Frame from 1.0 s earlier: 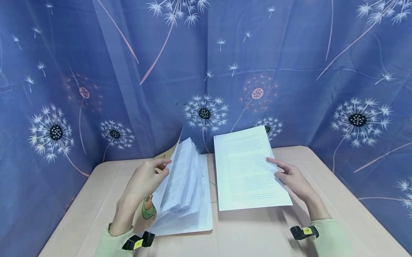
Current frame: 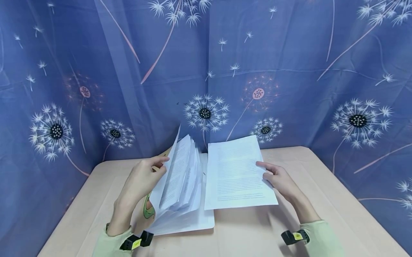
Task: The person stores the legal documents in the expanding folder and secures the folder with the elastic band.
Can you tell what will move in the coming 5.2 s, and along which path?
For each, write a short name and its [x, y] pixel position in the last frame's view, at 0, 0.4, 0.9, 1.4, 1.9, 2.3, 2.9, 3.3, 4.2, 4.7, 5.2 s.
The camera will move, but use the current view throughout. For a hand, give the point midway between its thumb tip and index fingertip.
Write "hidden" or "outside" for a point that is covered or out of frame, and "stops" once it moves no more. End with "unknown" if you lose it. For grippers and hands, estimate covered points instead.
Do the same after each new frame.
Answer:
white printed documents: [238, 172] [239, 174] [233, 176] [233, 177] [230, 176] [228, 175] [224, 175] [223, 174] [220, 177] [214, 177] [211, 181]
right hand: [263, 169] [264, 170] [259, 172] [257, 174] [255, 172] [252, 172] [247, 173] [244, 170] [237, 172] [227, 173] [218, 176]

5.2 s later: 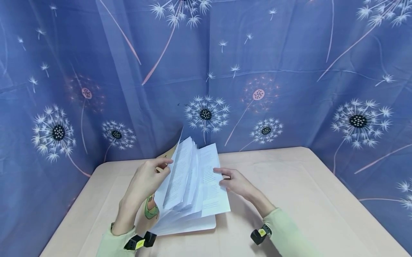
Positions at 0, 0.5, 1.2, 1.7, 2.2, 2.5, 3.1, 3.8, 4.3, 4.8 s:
white printed documents: [212, 181] [209, 185] [204, 187] [204, 189] [201, 189] hidden hidden hidden hidden hidden
left hand: [171, 165] [172, 165] [172, 165] [173, 165] [173, 165] [173, 165] [187, 170] [204, 184] [207, 196] [204, 212]
right hand: [219, 177] [211, 177] [207, 175] [205, 175] [205, 173] [210, 172] [219, 183] [223, 190] stops

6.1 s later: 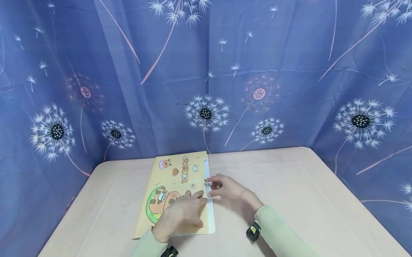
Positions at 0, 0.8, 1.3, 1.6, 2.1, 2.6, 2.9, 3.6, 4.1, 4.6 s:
right hand: [209, 188] [201, 185] [199, 187] [198, 187] [198, 187] [196, 188] [194, 189] [199, 187] [206, 184] [208, 183]

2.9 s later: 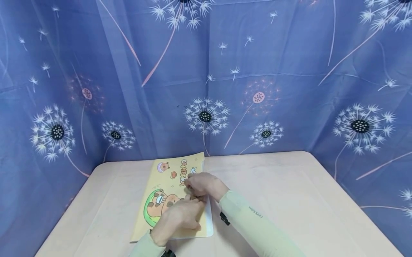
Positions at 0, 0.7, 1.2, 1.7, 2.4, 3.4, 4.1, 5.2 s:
right hand: [193, 191] [197, 190] [204, 187] [207, 186] [197, 188] [192, 189] [194, 190] [198, 188]

